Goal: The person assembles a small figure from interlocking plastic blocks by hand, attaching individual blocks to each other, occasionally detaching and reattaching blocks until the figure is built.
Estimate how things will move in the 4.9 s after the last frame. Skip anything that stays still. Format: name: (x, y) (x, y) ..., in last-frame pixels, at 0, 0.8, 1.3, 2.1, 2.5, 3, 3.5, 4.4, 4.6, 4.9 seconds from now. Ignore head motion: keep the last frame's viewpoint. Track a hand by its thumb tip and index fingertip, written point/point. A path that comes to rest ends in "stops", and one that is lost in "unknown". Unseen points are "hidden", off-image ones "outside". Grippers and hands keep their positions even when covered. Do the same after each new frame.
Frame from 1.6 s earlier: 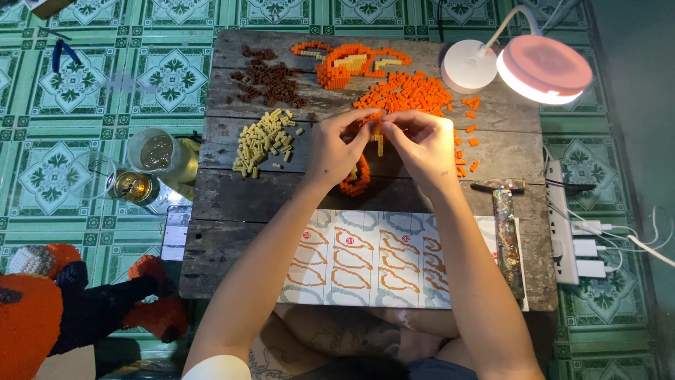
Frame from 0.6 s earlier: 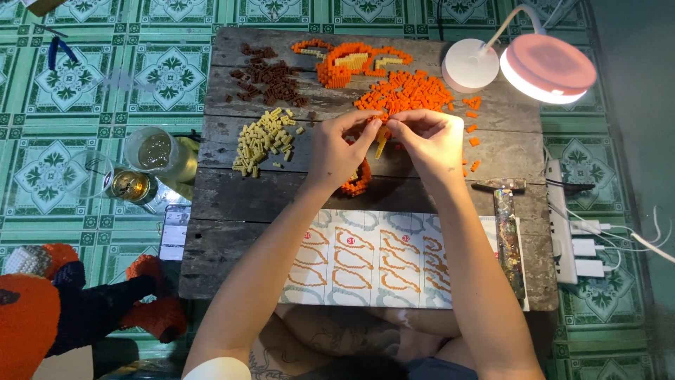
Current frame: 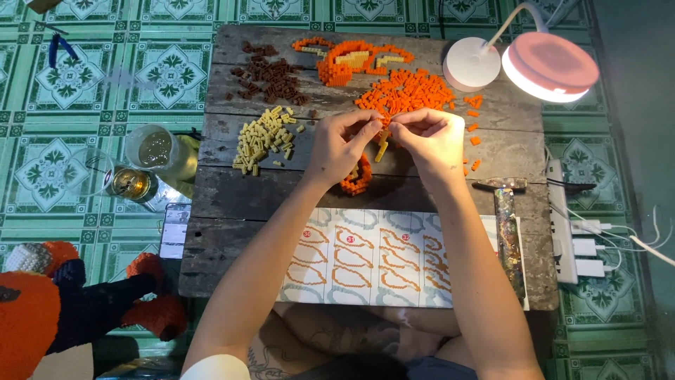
small yellow block strip: (383, 144) (378, 127) (379, 124) (377, 127) (381, 125) (372, 128) (371, 128) (369, 120) (371, 114) (376, 115)
left hand: (375, 121)/(380, 123) (378, 122)/(381, 113) (373, 117)/(377, 108) (369, 120)/(380, 110) (380, 120)/(385, 108) (380, 124)/(381, 117) (376, 123)/(378, 117) (382, 130)/(377, 97) (376, 125)/(371, 104) (377, 125)/(376, 106)
right hand: (388, 126)/(396, 119) (389, 120)/(392, 115) (388, 121)/(385, 113) (384, 126)/(387, 120) (389, 118)/(389, 106) (391, 120)/(392, 114) (390, 121)/(389, 115) (392, 119)/(390, 114) (393, 120)/(394, 114) (389, 126)/(388, 120)

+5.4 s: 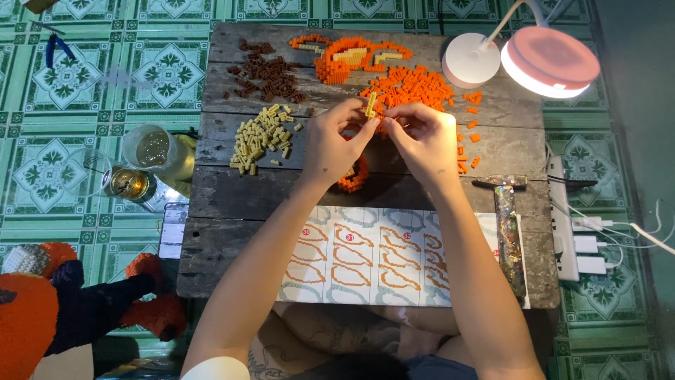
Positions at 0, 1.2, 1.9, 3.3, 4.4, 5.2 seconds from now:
small yellow block strip: (371, 106) (373, 108) (368, 108) (383, 117) (384, 104) (370, 114)
left hand: (378, 119)/(367, 104) (377, 123)/(373, 112) (378, 115)/(376, 107) (372, 113)/(371, 107) (327, 125)/(331, 124) (358, 108)/(368, 109)
right hand: (386, 120)/(385, 112) (386, 125)/(389, 115) (387, 122)/(386, 115) (386, 117)/(388, 113) (385, 105)/(380, 97) (373, 117)/(374, 111)

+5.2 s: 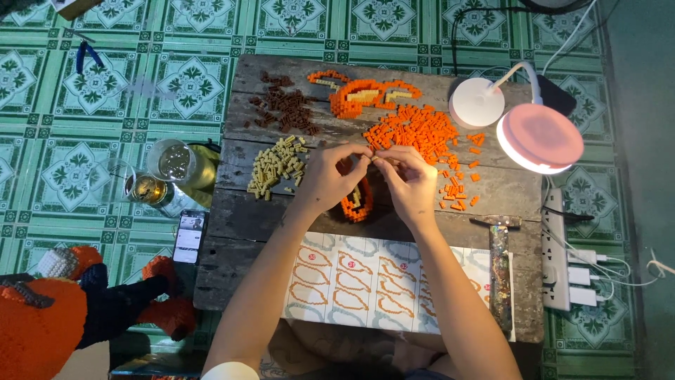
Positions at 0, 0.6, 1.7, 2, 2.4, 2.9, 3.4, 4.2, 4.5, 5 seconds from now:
smartphone: (189, 237) (189, 237) (189, 237) (189, 237) (189, 237) (189, 237) (189, 237) (198, 231) (196, 228) (171, 213)
small yellow block strip: (374, 157) (373, 156) (371, 150) (372, 151) (373, 151) (360, 157) hidden hidden hidden hidden
left hand: (364, 154)/(373, 154) (366, 156)/(370, 158) (363, 149)/(364, 151) (365, 156)/(368, 159) (336, 155)/(340, 156) (343, 154)/(352, 149) (309, 176)/(311, 152) (206, 247)/(181, 218) (213, 241)/(184, 211) (196, 224)/(153, 198)
right hand: (377, 159)/(378, 154) (377, 157)/(380, 151) (375, 158)/(377, 153) (377, 158)/(381, 154) (377, 160)/(380, 154) (367, 164)/(364, 158) (358, 166)/(358, 166) (361, 164)/(359, 164) (362, 163)/(360, 159) (363, 163)/(361, 155)

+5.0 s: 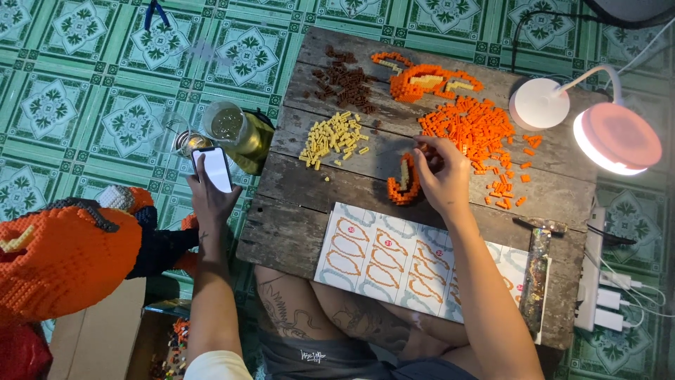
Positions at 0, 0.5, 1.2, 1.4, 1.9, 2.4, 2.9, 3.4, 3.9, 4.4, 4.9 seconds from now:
smartphone: (213, 172) (208, 157) (194, 110) (200, 86) (205, 99) (196, 105) (195, 106) (182, 112) (179, 132) (193, 138) (200, 139)
left hand: (235, 186)/(200, 154) (235, 172)/(211, 134) (202, 114)/(200, 108) (178, 96)/(198, 81) (207, 123)/(162, 78) (202, 138)/(155, 94) (206, 126)/(149, 93) (214, 131)/(136, 105) (176, 137)/(147, 116) (175, 130)/(174, 130) (177, 133)/(190, 134)

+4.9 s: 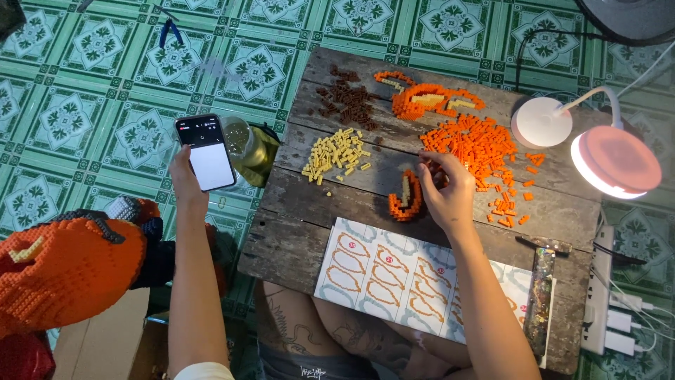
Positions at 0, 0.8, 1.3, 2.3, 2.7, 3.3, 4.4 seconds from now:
smartphone: (206, 152) (235, 216) (232, 216) (237, 220) stops
curved orange and yellow block assembly: (405, 196) (405, 196) (402, 193) (433, 168) (436, 167) (433, 174) (434, 181)
left hand: (183, 146)/(196, 147) (228, 207)/(221, 209) (243, 225)/(217, 214) (442, 163)/(440, 136) (440, 162)/(443, 150) (437, 164)/(443, 158) (436, 172)/(442, 167)
right hand: (422, 163)/(419, 154) (457, 161)/(441, 155) (390, 192)/(409, 168) (430, 169)/(446, 155) (438, 161)/(470, 148) (436, 166)/(443, 149) (436, 173)/(444, 148)

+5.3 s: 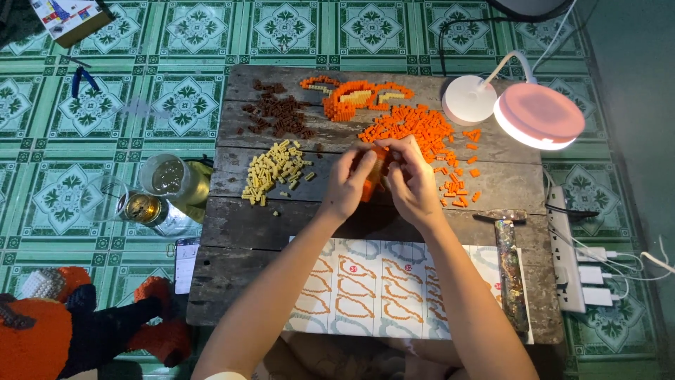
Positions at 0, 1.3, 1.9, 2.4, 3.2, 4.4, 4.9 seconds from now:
curved orange and yellow block assembly: (376, 171) (377, 162) (374, 158) (375, 159) (374, 146) (381, 137) (383, 138)
small yellow block strip: hidden hidden (383, 156) (390, 159) (383, 138) (390, 133) (391, 135)
left hand: (374, 151)/(378, 151) (373, 150)/(379, 142) (369, 146)/(375, 134) (370, 145)/(377, 134) (370, 148)/(372, 144) (380, 151)/(378, 151) (380, 150)/(379, 154)
right hand: (391, 165)/(376, 145) (375, 161)/(384, 133) (374, 166)/(383, 156) (380, 165)/(389, 161) (375, 168)/(382, 154) (385, 159)/(387, 152) (383, 160)/(386, 153)

